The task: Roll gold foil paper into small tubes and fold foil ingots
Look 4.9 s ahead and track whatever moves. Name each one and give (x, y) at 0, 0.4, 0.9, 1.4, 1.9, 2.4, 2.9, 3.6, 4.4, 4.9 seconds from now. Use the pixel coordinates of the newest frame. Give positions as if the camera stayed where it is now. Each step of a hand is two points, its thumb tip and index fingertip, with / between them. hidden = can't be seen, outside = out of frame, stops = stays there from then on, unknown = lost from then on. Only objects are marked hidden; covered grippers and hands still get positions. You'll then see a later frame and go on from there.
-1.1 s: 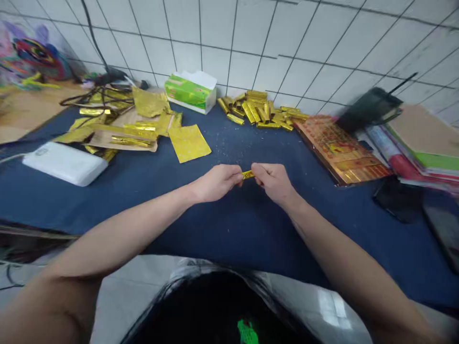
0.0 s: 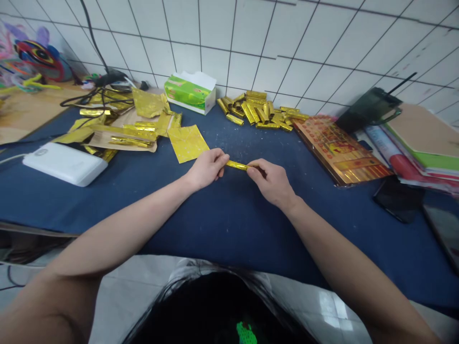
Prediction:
folded gold foil strip: (237, 165) (240, 168) (238, 171) (241, 171) (242, 174) (239, 170) (241, 176) (239, 169) (242, 177) (242, 175)
left hand: (230, 158)/(224, 167) (233, 159)/(229, 168) (242, 173)/(238, 175) (238, 165)/(236, 168) (236, 160)/(234, 167) (237, 160)/(232, 168) (241, 173)/(237, 183) (231, 158)/(229, 166) (243, 179)/(240, 189) (243, 179)/(237, 187)
right hand: (247, 170)/(247, 172) (248, 168)/(252, 183) (241, 175)/(248, 187) (244, 174)/(247, 185) (249, 166)/(241, 184) (242, 172)/(246, 181) (238, 178)/(243, 192) (243, 175)/(250, 189) stops

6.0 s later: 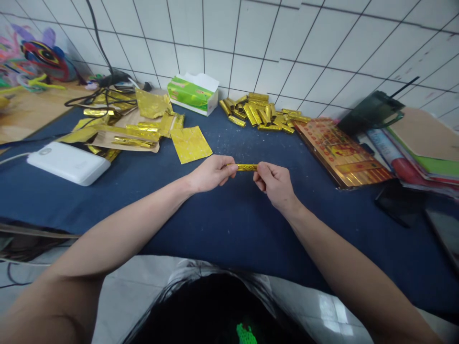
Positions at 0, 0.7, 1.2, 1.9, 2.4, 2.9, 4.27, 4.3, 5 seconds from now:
folded gold foil strip: (245, 167) (238, 171) (239, 174) (242, 174) (242, 178) (242, 170) (245, 175) (243, 176) (241, 172)
left hand: (238, 168)/(233, 178) (237, 154)/(225, 169) (239, 161)/(227, 176) (235, 169)/(226, 180) (239, 175)/(233, 184) (236, 161)/(229, 178) (237, 173)/(232, 180) (237, 175)/(233, 181) (233, 165)/(228, 172)
right hand: (259, 162)/(256, 181) (241, 177)/(248, 194) (238, 184)/(245, 197) (243, 178)/(248, 178) (241, 181)/(249, 195) (247, 175)/(250, 181) (242, 179)/(246, 181) (241, 179)/(245, 181) (248, 173)/(255, 188)

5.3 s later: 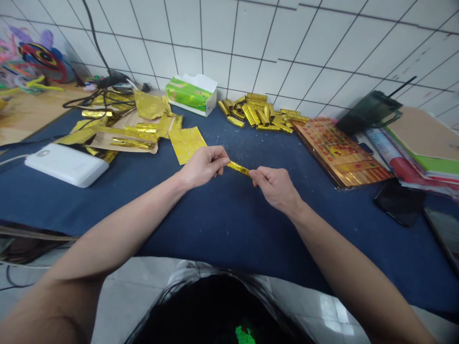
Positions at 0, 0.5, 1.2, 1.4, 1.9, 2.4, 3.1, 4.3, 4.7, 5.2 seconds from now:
folded gold foil strip: (240, 168) (237, 166) (239, 168) (238, 169) (242, 179) (240, 174) (238, 167) (238, 177) (238, 170) (238, 169)
left hand: (228, 161)/(225, 166) (228, 155)/(226, 167) (230, 160)/(227, 167) (231, 160)/(228, 167) (234, 180)/(233, 185) (233, 163)/(222, 174) (225, 145)/(214, 166) (238, 168)/(226, 181) (230, 155)/(218, 168) (229, 158)/(222, 173)
right hand: (249, 170)/(257, 188) (246, 174)/(250, 180) (246, 172)/(250, 185) (246, 173)/(249, 186) (239, 183)/(247, 194) (248, 173)/(253, 190) (251, 168)/(253, 186) (238, 184)/(247, 198) (243, 177)/(251, 194) (246, 176)/(252, 181)

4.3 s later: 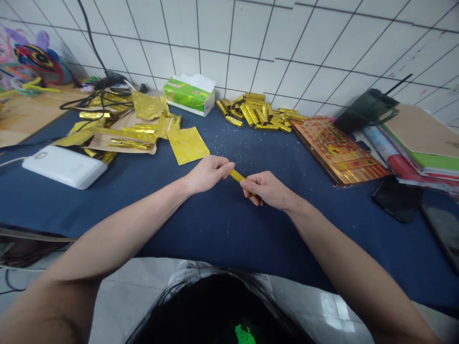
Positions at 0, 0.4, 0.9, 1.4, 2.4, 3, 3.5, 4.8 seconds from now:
folded gold foil strip: (237, 177) (237, 169) (238, 169) (242, 181) (239, 167) (239, 174) (242, 179) (239, 179)
left hand: (238, 168)/(225, 181) (229, 154)/(218, 168) (228, 158)/(221, 173) (243, 182)/(235, 189) (230, 157)/(226, 174) (235, 169)/(230, 179) (241, 178)/(237, 187) (240, 177)/(234, 185)
right hand: (237, 183)/(246, 198) (243, 177)/(250, 194) (245, 176)/(252, 180) (237, 187)/(245, 197) (249, 172)/(251, 179) (241, 176)/(243, 189) (237, 183)/(243, 196) (239, 180)/(245, 192)

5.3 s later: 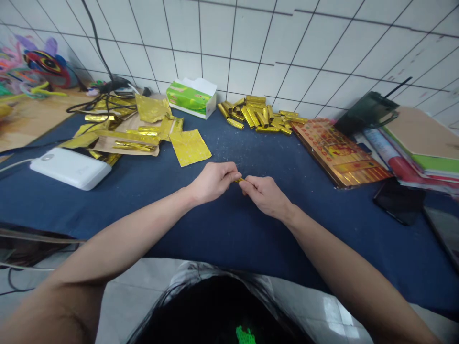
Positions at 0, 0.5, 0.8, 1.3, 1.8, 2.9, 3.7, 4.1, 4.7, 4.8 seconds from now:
folded gold foil strip: (240, 179) (241, 169) (239, 167) (240, 167) (243, 170) (242, 173) (237, 165) stops
left hand: (237, 172)/(232, 182) (231, 161)/(227, 167) (233, 158)/(225, 165) (230, 160)/(229, 162) (233, 169)/(235, 155) (235, 174)/(239, 167) (230, 164)/(227, 162) (229, 164)/(226, 162) (228, 162)/(227, 162) (229, 164)/(231, 160)
right hand: (241, 181)/(247, 196) (245, 176)/(251, 186) (249, 173)/(250, 184) (247, 173)/(249, 185) (252, 166)/(253, 185) (250, 166)/(253, 180) (249, 173)/(248, 170) (252, 172)/(252, 172) (250, 173)/(248, 174) (254, 168)/(253, 171)

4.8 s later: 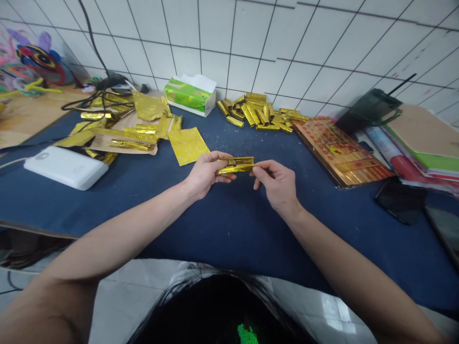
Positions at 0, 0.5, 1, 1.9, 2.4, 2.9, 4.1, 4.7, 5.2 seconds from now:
folded gold foil strip: (236, 164) (240, 166) (241, 174) (243, 197) (246, 198) (247, 197) (242, 162) (241, 170) (244, 170)
left hand: (229, 163)/(231, 159) (235, 167)/(239, 163) (239, 176)/(243, 175) (243, 187)/(243, 179) (245, 191)/(242, 183) (248, 191)/(245, 186) (229, 159)/(225, 158) (233, 173)/(240, 170) (232, 181)/(244, 172)
right hand: (254, 168)/(253, 171) (257, 165)/(257, 171) (256, 165)/(258, 170) (246, 179)/(248, 180) (245, 178)/(247, 179) (245, 177)/(248, 177) (255, 167)/(256, 170) (254, 168)/(253, 172) (258, 164)/(259, 167)

